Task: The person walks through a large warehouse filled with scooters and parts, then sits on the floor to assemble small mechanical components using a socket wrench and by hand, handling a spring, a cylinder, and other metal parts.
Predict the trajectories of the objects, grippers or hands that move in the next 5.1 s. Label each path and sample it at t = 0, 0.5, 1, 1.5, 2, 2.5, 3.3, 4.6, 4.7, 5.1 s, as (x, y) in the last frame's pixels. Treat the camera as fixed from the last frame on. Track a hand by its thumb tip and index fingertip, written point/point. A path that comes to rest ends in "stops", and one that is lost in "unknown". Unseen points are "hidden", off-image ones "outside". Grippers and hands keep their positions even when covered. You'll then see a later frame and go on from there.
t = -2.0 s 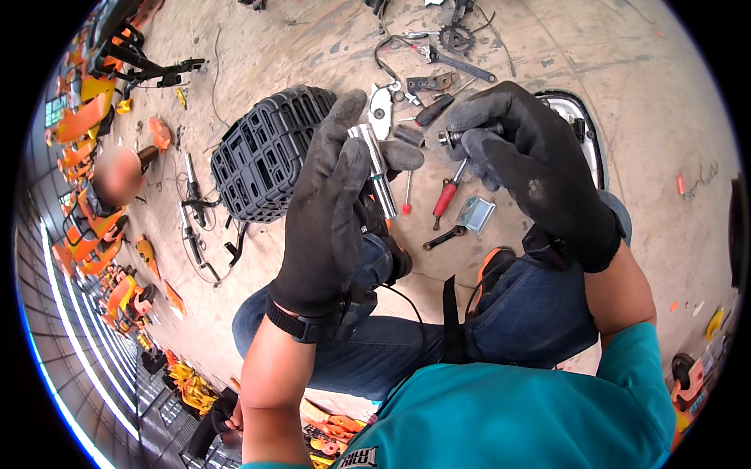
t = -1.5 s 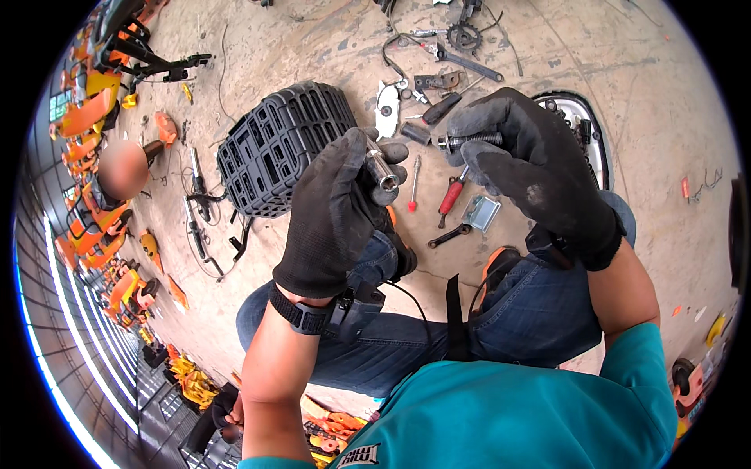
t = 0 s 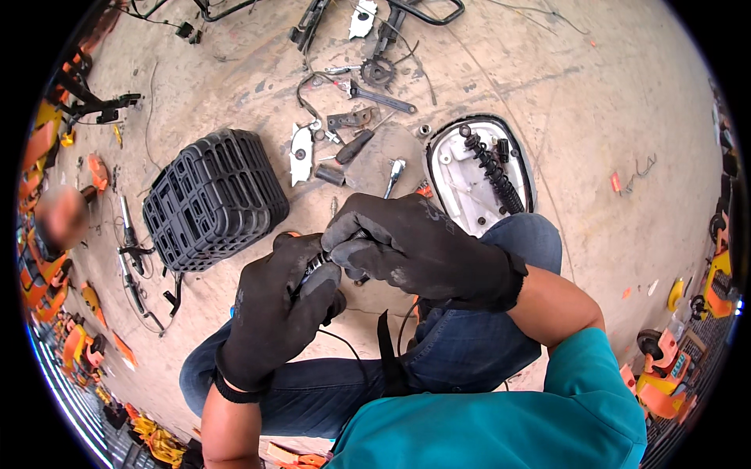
chrome deep socket: (313, 266) (301, 260) (307, 259) (307, 261) (317, 261) (325, 256) (331, 250) (308, 225) (304, 226) (288, 227)
dark metal bolt: (327, 254) (321, 246) (317, 249) (325, 248) (332, 246) (340, 244) (343, 239) (385, 153) (385, 151) (393, 144)
left hand: (330, 274)/(332, 249) (320, 268)/(317, 240) (331, 270)/(320, 240) (319, 272)/(316, 250) (347, 269)/(333, 246) (343, 261)/(336, 243) (346, 262)/(334, 234) (319, 234)/(316, 217) (316, 235)/(312, 221) (304, 231)/(296, 217)
right hand: (348, 260)/(346, 237) (335, 245)/(348, 234) (326, 238)/(340, 232) (326, 247)/(345, 238) (334, 235)/(351, 234) (349, 228)/(349, 226) (351, 226)/(351, 225) (384, 160)/(396, 151) (387, 153)/(402, 147) (392, 142)/(411, 140)

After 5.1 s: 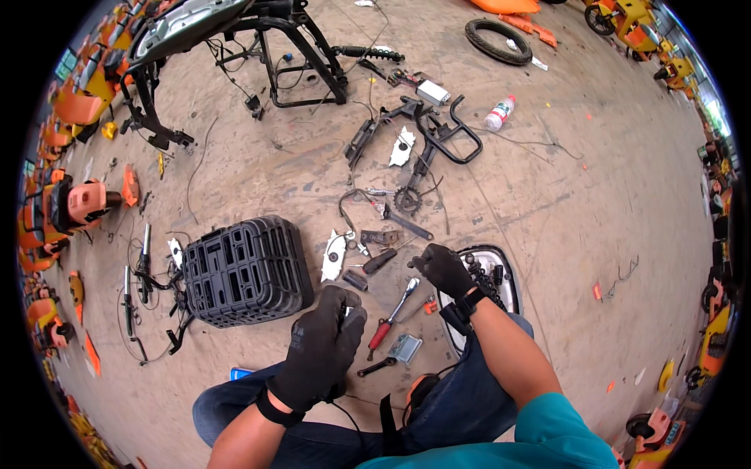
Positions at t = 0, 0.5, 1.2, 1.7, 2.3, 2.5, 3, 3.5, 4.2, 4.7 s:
chrome deep socket: (349, 313) (357, 289) (360, 386) (494, 244) (590, 76) (567, 30) (508, 37) (514, 52) (487, 43) (473, 30)
chrome deep socket: hidden hidden hidden hidden hidden hidden (396, 33) (394, 55) (425, 34) (446, 6)
left hand: (360, 318)/(355, 308) (375, 301)/(371, 269) (351, 365)/(368, 393) (304, 260)/(307, 275) (568, 61)/(561, 70) (566, 22)/(552, 32) (507, 31)/(503, 39) (512, 45)/(514, 53) (488, 36)/(488, 41) (472, 19)/(457, 30)
right hand: (413, 263)/(427, 262) (420, 241)/(429, 241) (434, 365)/(435, 372) (618, 170)/(611, 190) (572, 82)/(576, 90) (545, 66)/(548, 71) (442, 26)/(445, 28) (402, 58)/(395, 59) (440, 46)/(442, 51) (477, 32)/(461, 36)

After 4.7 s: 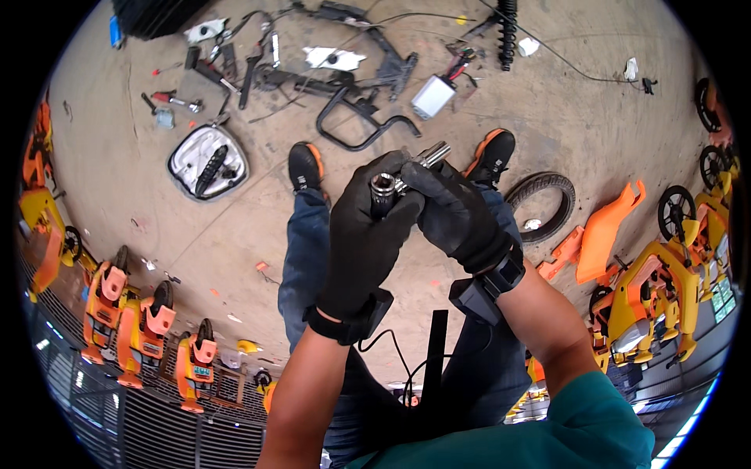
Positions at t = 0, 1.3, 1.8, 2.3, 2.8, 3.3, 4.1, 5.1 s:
chrome deep socket: (381, 193) (269, 261) (275, 219) (275, 159) (278, 119) (267, 138) (260, 98) (259, 101)
chrome deep socket: (425, 162) (264, 310) (321, 270) (282, 236) (242, 178) (236, 147) (251, 161) (260, 168)
left hand: (413, 201)/(403, 163) (285, 294)/(285, 261) (274, 231)/(274, 214) (275, 160)/(272, 159) (264, 129)/(265, 126) (242, 133)/(262, 128) (250, 106)/(257, 106) (250, 104)/(253, 106)
right hand: (409, 198)/(401, 166) (323, 276)/(314, 264) (346, 261)/(340, 240) (311, 239)/(300, 235) (276, 206)/(270, 204) (271, 176)/(272, 166) (289, 188)/(292, 172) (272, 183)/(278, 164)

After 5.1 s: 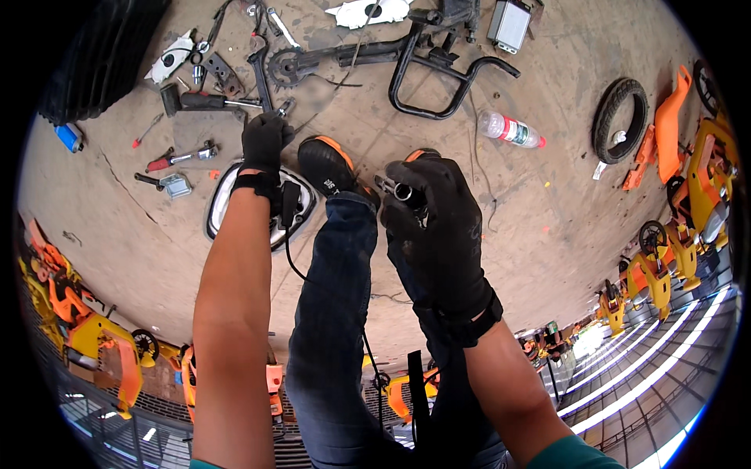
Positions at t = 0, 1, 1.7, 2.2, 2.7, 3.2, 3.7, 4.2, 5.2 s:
chrome deep socket: (285, 108) (306, 114) (280, 100) (290, 88) stops
chrome deep socket: (406, 195) (395, 207) (382, 187) (366, 215) (329, 340) (161, 312) (106, 283) (113, 298) (132, 384)
red-handled ratchet wrench: (182, 157) (182, 157) (182, 157) (182, 157) (182, 157) (182, 157) (214, 141) (130, 320) (163, 427)
left hand: (279, 115)/(283, 116) (282, 126)/(290, 119) (275, 102)/(267, 97) (351, 223)/(349, 171) (311, 353)/(304, 303) (152, 316)/(162, 297) (99, 280)/(104, 265) (106, 301)/(110, 286) (130, 390)/(125, 369)
right hand: (399, 204)/(401, 172) (403, 182)/(392, 162) (382, 213)/(372, 169) (381, 247)/(358, 201) (363, 361)/(348, 321) (185, 258)/(191, 257) (232, 135)/(240, 132) (133, 286)/(134, 273) (162, 409)/(156, 370)

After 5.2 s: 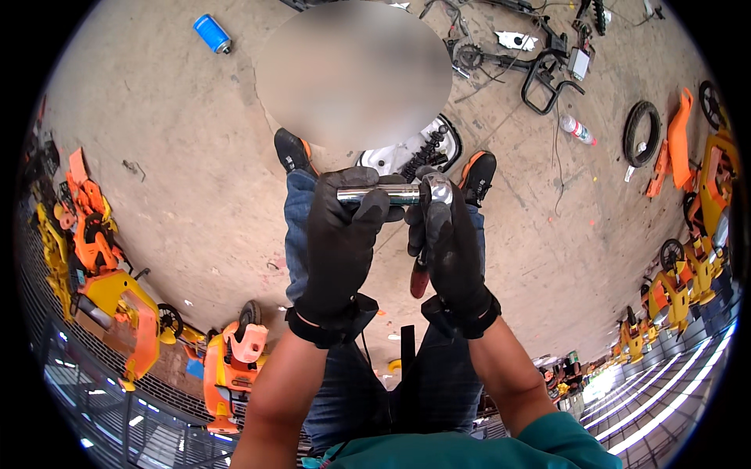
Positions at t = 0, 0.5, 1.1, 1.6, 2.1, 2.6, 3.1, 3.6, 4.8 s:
chrome deep socket: (378, 195) (387, 224) (392, 237) (391, 246) (408, 243) (417, 249) (401, 245) (471, 211) (359, 87)
red-handled ratchet wrench: (427, 240) (438, 274) (452, 290) (443, 297) (425, 289) (425, 299) (423, 283) (484, 272) (332, 123)
left hand: (379, 196)/(372, 177) (390, 226)/(392, 212) (395, 241)/(396, 228) (391, 255)/(399, 233) (419, 262)/(417, 224) (398, 256)/(424, 244) (358, 235)/(389, 248) (449, 200)/(448, 195) (364, 53)/(355, 69)
right hand: (439, 212)/(427, 180) (451, 223)/(428, 207) (464, 219)/(422, 219) (464, 237)/(420, 230) (477, 225)/(420, 228) (459, 228)/(410, 235) (438, 237)/(413, 225) (470, 223)/(477, 202) (352, 86)/(378, 86)

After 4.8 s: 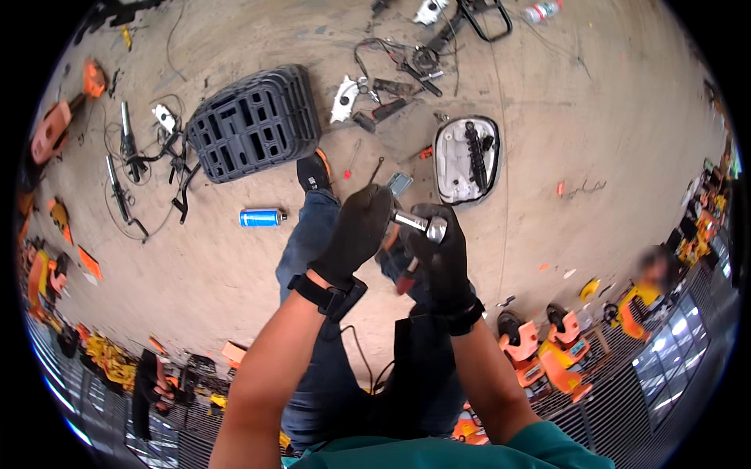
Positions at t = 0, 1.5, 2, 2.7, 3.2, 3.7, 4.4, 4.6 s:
chrome deep socket: (410, 220) (433, 142) (438, 148) (432, 151) (436, 147) (458, 138) (469, 148) (465, 142)
red-handled ratchet wrench: (419, 256) (436, 176) (438, 178) (438, 177) (439, 178) (457, 178) (464, 186) (460, 179)
left hand: (388, 196)/(394, 207) (416, 144)/(418, 137) (422, 154)/(422, 146) (416, 152)/(421, 144) (419, 147)/(426, 133) (407, 103)/(410, 96) (423, 91)/(422, 84) (435, 120)/(436, 119)
right hand: (408, 229)/(418, 209) (435, 148)/(434, 144) (433, 152)/(436, 148) (427, 156)/(432, 148) (434, 149)/(436, 148) (464, 148)/(466, 145) (476, 159)/(478, 154) (475, 153)/(473, 147)

